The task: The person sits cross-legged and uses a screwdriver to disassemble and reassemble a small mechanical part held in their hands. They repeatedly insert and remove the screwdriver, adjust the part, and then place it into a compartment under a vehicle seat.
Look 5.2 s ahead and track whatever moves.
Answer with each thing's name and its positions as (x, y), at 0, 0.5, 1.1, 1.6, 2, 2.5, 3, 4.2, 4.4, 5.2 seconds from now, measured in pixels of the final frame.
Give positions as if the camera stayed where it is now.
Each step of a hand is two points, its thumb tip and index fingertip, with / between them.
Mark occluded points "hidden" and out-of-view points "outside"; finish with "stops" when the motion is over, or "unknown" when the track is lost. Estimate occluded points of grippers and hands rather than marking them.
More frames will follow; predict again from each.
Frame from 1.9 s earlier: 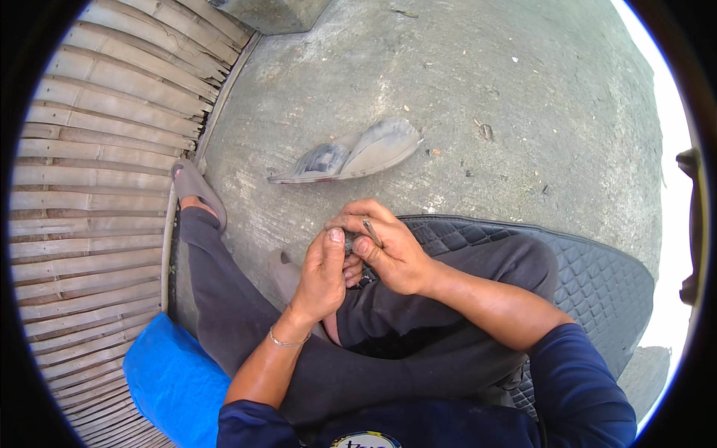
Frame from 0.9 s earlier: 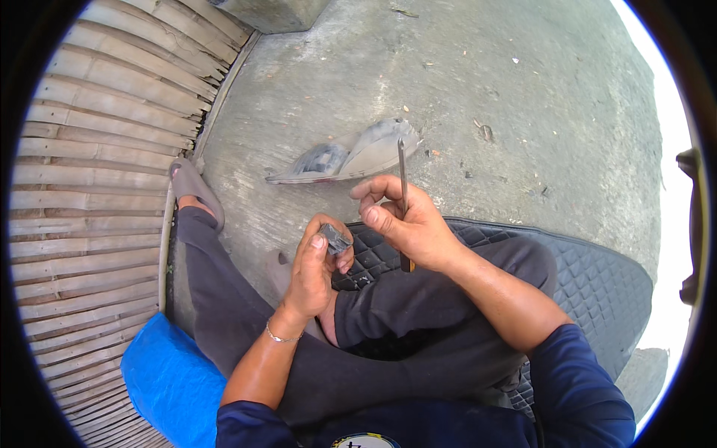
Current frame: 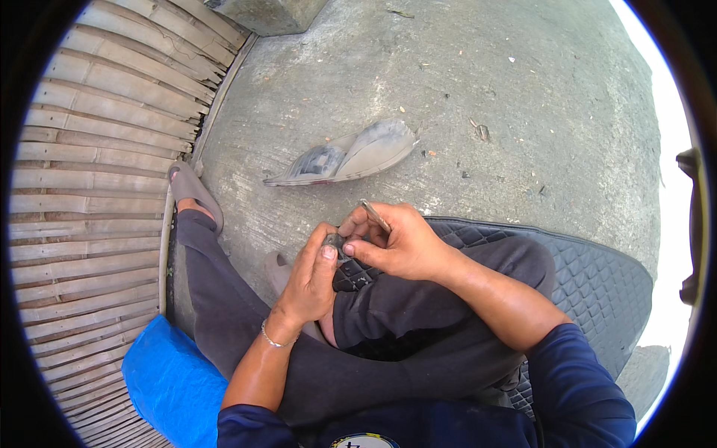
small dark gray mechanical part: (334, 243) (322, 241) (342, 246) (342, 255) (343, 255) (341, 256) (341, 253) (337, 241) (336, 241) (332, 233)
screwdriver with black and yellow handle: (383, 226) (379, 231) (374, 250) (405, 203) (383, 225) (384, 221) (381, 228) (379, 227) (383, 224) (402, 216)
left hand: (332, 244)/(341, 252) (302, 228)/(346, 234) (328, 232)/(352, 249) (330, 247)/(348, 259) (333, 259)/(357, 240) (356, 269)/(348, 241) (351, 265)/(341, 242) (347, 254)/(341, 237) (346, 252)/(340, 231) (330, 246)/(336, 217)
right hand: (352, 246)/(348, 236) (345, 263)/(334, 236) (348, 251)/(330, 230) (366, 201)/(358, 185) (356, 259)/(339, 238) (354, 262)/(354, 246) (353, 260)/(359, 246) (346, 250)/(349, 237) (348, 250)/(352, 238) (355, 236)/(359, 220)

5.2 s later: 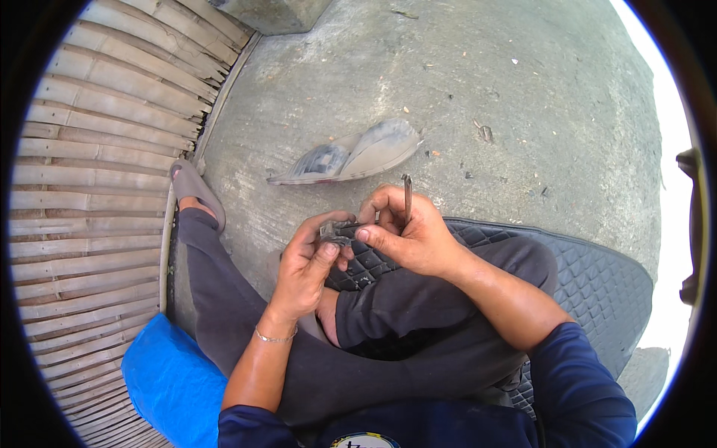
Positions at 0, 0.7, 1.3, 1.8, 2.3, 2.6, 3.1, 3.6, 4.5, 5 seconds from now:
screwdriver with black and yellow handle: (408, 215) (389, 231) (390, 230) (389, 229) (389, 228) (387, 232) (378, 238) (365, 241) (381, 227) (386, 224)
right hand: (360, 234)/(364, 219) (359, 249)/(363, 235) (356, 250)/(362, 236) (357, 255)/(363, 236) (359, 255)/(362, 236) (359, 254)/(361, 235) (355, 254)/(357, 236) (349, 258)/(353, 243) (354, 249)/(358, 232) (355, 248)/(362, 233)

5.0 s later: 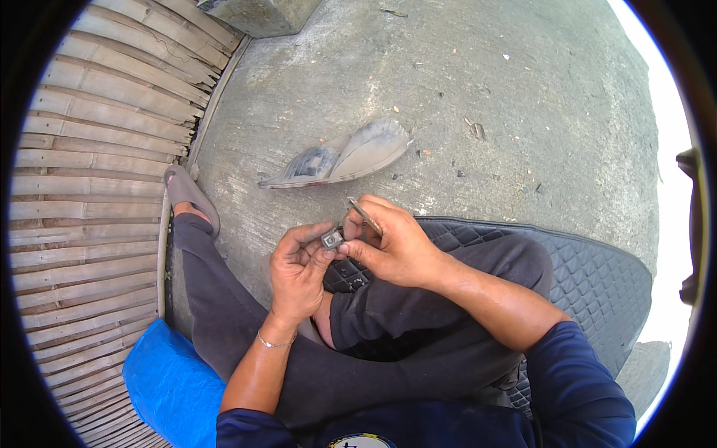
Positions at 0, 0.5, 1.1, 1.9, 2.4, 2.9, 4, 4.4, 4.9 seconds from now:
screwdriver with black and yellow handle: (374, 226) (375, 227) (357, 241) (388, 217) (380, 219) (370, 231) (395, 223) (383, 222) (383, 225)
left hand: (332, 249)/(326, 226) (333, 251)/(326, 228) (332, 252)/(328, 229) (331, 244)/(321, 224) (334, 247)/(322, 219) (336, 249)/(320, 225) (337, 248)/(317, 234) (331, 249)/(323, 244) (331, 250)/(328, 250)

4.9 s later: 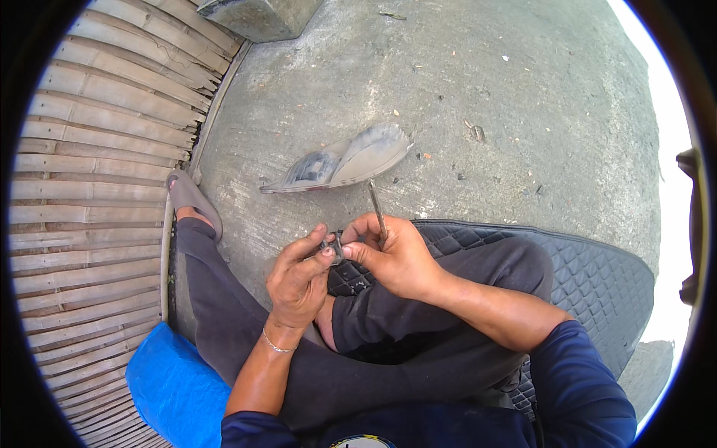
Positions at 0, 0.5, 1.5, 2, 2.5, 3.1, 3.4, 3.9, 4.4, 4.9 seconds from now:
small dark gray mechanical part: (333, 246) (331, 248) (330, 248) (332, 253) (332, 240) (328, 239) (327, 242) (326, 253) (320, 243) (299, 244)
screwdriver with black and yellow handle: (383, 230) (383, 233) (380, 235) (365, 241) (385, 221) (382, 223) (382, 225) (374, 234) (360, 227) (355, 253)
left hand: (332, 254)/(329, 255) (334, 258)/(319, 246) (335, 260)/(320, 246) (340, 264)/(321, 246) (337, 261)/(319, 228) (309, 245)/(323, 222) (306, 241)/(322, 222) (302, 240)/(331, 229) (309, 244)/(320, 212) (325, 254)/(312, 218)
right hand: (343, 251)/(344, 245) (341, 252)/(346, 238) (345, 253)/(345, 236) (344, 255)/(343, 242) (344, 246)/(350, 231) (350, 231)/(343, 215) (348, 243)/(338, 229) (341, 267)/(338, 251) (357, 239)/(353, 229) (363, 262)/(362, 257)

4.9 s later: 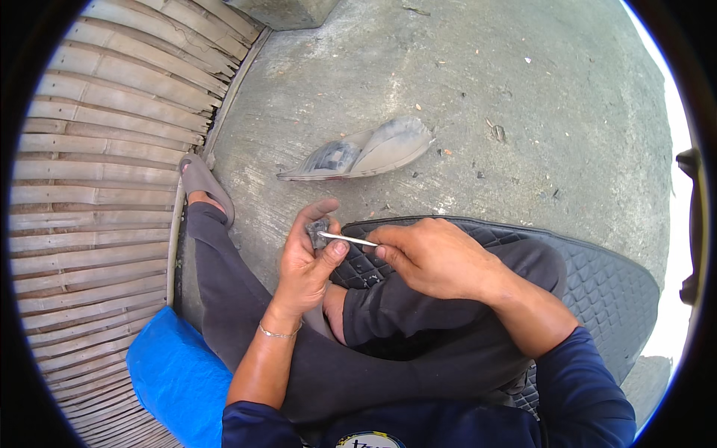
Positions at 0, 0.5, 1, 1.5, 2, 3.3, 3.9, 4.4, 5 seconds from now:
small dark gray mechanical part: (318, 233) (326, 236) (323, 239) (302, 249) (308, 239) (303, 242) (298, 244) (303, 244) (312, 246)
screwdriver with black and yellow handle: (375, 245) (375, 251) (372, 256) (354, 271) (354, 272) (355, 270) (354, 276) (356, 282) (350, 274)
left hand: (345, 244)/(332, 207) (350, 244)/(342, 223) (346, 243)/(336, 227) (331, 248)/(315, 228) (328, 227)/(323, 224) (319, 231)/(319, 233) (324, 230)/(311, 235) (340, 232)/(320, 244) (344, 231)/(330, 248)
right hand: (383, 255)/(382, 250) (383, 258)/(381, 257) (377, 262)/(375, 262) (357, 278)/(353, 278) (356, 279)/(355, 277) (359, 278)/(359, 275) (352, 284)/(356, 286) (347, 283)/(349, 295) (344, 280)/(346, 288)

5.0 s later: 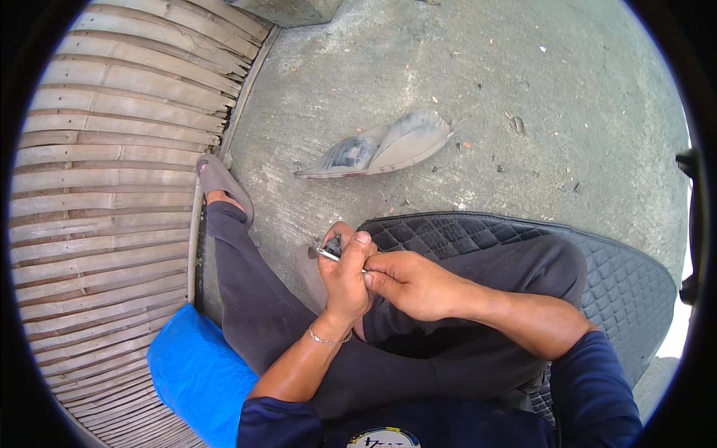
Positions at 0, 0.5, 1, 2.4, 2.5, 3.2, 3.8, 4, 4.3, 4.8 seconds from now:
small dark gray mechanical part: (330, 246) (327, 242) (330, 237) (329, 237) (329, 237) (339, 241) (336, 235) (354, 232) (376, 240) (379, 230)
screwdriver with black and yellow handle: (369, 273) (373, 270) (377, 267) (373, 269) (373, 269) (384, 277) (391, 255) (414, 229) (414, 231) (421, 220)
left hand: (362, 230)/(348, 248) (363, 241)/(340, 231) (360, 234)/(348, 236) (359, 227)/(347, 231) (359, 227)/(348, 231) (362, 232)/(361, 241) (348, 244)/(353, 223) (358, 237)/(373, 215) (384, 247)/(370, 209) (376, 241)/(363, 227)
right hand: (363, 279)/(365, 287) (370, 277)/(368, 280) (374, 274)/(375, 279) (373, 277)/(369, 276) (373, 277)/(370, 276) (375, 284)/(380, 287) (375, 260)/(369, 270) (387, 231)/(379, 231) (382, 242)/(375, 231) (381, 236)/(379, 218)

